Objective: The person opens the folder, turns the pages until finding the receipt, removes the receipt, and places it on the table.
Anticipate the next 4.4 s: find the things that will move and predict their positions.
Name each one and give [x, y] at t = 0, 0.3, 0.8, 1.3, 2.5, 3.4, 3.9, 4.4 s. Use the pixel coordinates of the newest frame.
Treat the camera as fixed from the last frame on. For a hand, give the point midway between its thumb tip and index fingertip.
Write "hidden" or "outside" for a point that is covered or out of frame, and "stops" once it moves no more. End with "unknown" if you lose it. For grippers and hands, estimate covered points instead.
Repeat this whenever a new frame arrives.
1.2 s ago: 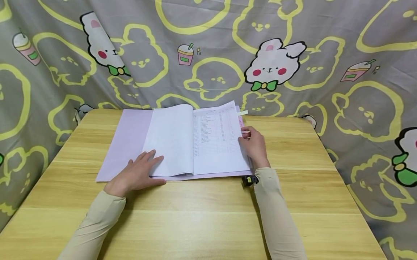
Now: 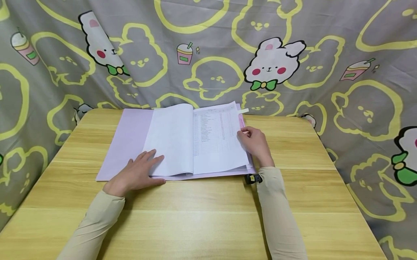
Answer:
white printed page: [217, 139] [217, 139] [215, 139] [215, 138] [210, 137] [199, 137] [192, 140] [184, 140]
right hand: [241, 132] [239, 127] [232, 122] [227, 124] [213, 129] [204, 136] [199, 138] [195, 141]

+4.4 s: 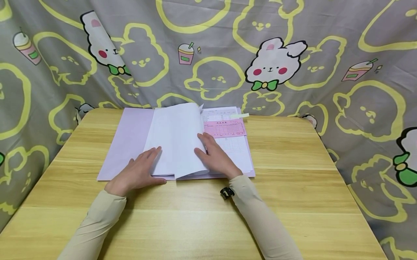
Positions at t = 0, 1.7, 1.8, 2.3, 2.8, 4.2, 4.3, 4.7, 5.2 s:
white printed page: [184, 140] [173, 141] stops
right hand: [196, 141] [188, 155] [188, 155] [195, 148] [214, 137] [255, 124] [254, 124] [246, 124] [246, 126]

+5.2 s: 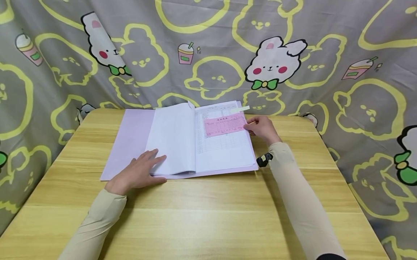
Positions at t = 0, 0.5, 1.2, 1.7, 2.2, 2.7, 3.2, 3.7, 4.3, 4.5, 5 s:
pink receipt: [225, 125] [229, 125] [245, 125] [257, 127] [263, 127] [267, 129] [270, 135] stops
right hand: [247, 125] [251, 124] [267, 126] [279, 130] [286, 132] [290, 134] [292, 138] [290, 139] [281, 136] [266, 142] [252, 158]

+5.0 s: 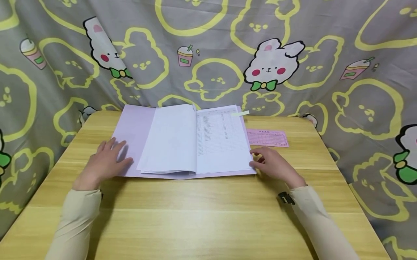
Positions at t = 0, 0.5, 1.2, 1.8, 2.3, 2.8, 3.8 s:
lilac document folder: [181, 141] [180, 141] [180, 139] [182, 137] [189, 136] [197, 136] [209, 139]
white printed page: [171, 139] [171, 139] [172, 138] [176, 136] [184, 133] [194, 131] hidden
left hand: [128, 151] [112, 147] [107, 138] [112, 124] [152, 139] [166, 141] [182, 159]
right hand: [251, 159] [248, 169] [246, 174] [247, 174] [247, 174] [247, 174] [249, 176]

